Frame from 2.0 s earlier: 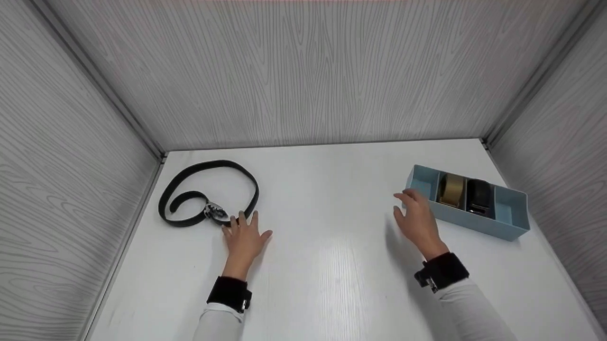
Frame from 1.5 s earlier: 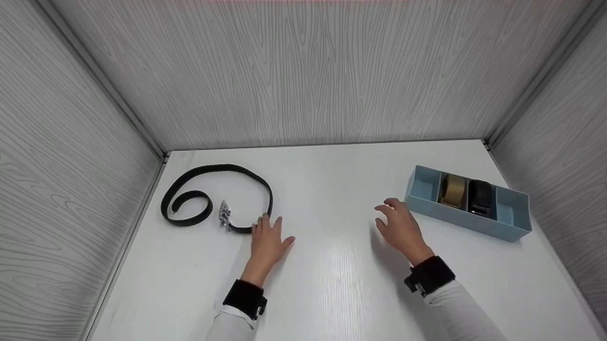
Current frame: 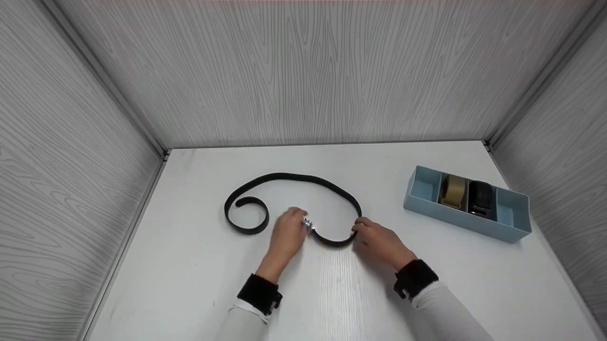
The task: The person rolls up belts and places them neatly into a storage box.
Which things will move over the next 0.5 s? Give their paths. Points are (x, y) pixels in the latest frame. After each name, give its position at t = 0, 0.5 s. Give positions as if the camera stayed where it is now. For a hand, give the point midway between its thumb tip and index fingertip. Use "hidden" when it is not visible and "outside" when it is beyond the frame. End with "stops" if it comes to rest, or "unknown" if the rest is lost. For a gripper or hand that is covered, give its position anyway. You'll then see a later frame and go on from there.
black belt with silver buckle: (293, 206) (310, 206)
left hand: (302, 216) (271, 217)
right hand: (350, 232) (364, 230)

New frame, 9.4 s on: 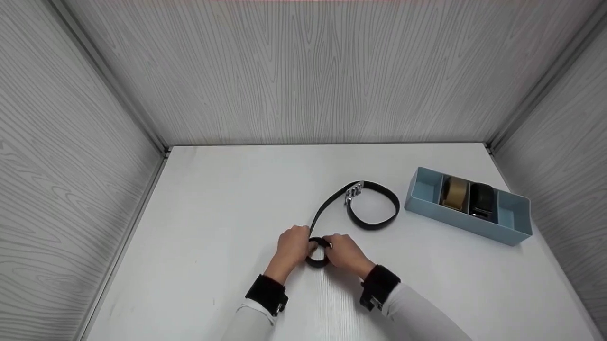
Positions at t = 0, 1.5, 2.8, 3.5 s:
right hand: (322, 243) (348, 223) (318, 241) (317, 243)

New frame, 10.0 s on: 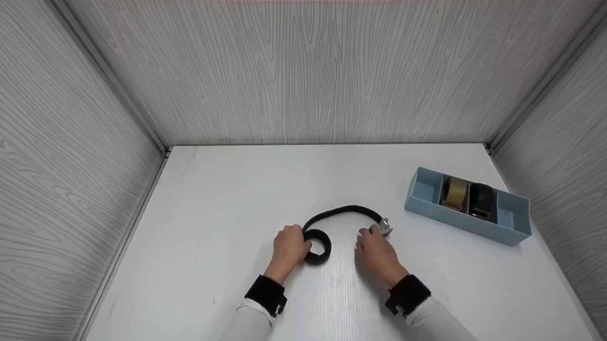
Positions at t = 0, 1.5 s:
right hand: (355, 233) (321, 234)

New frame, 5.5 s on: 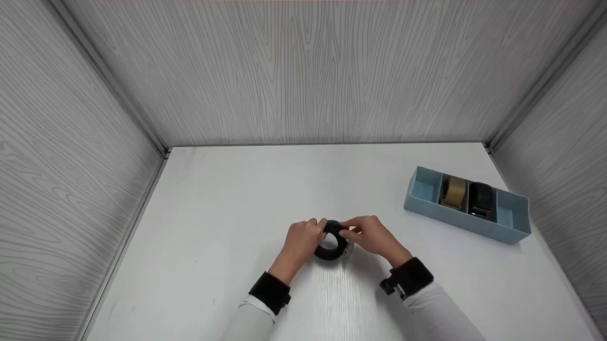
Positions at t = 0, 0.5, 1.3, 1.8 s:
black belt with silver buckle: hidden (332, 239) (336, 238) (365, 216)

